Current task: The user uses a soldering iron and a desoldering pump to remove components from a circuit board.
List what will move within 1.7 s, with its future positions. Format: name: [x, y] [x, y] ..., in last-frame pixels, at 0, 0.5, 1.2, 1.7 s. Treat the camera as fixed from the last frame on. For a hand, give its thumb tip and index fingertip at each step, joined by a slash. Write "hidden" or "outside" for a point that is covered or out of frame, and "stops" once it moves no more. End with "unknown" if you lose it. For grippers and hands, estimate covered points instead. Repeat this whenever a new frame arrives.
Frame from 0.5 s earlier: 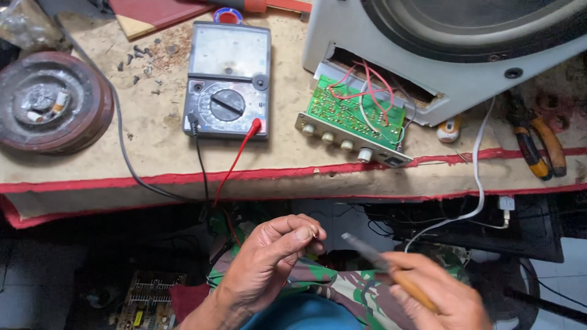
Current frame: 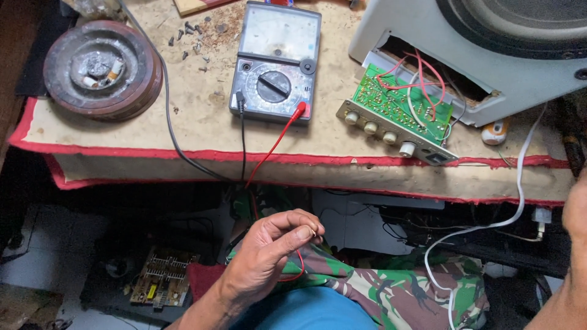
red multimeter test probe: [295, 243] [275, 237] [262, 230] [262, 227]
multimeter selector dial: [273, 87] [273, 87] [247, 74] [258, 75]
left hand: [307, 229]/[317, 232] [240, 217]/[242, 214] [256, 222]/[259, 221] [260, 228]/[262, 228]

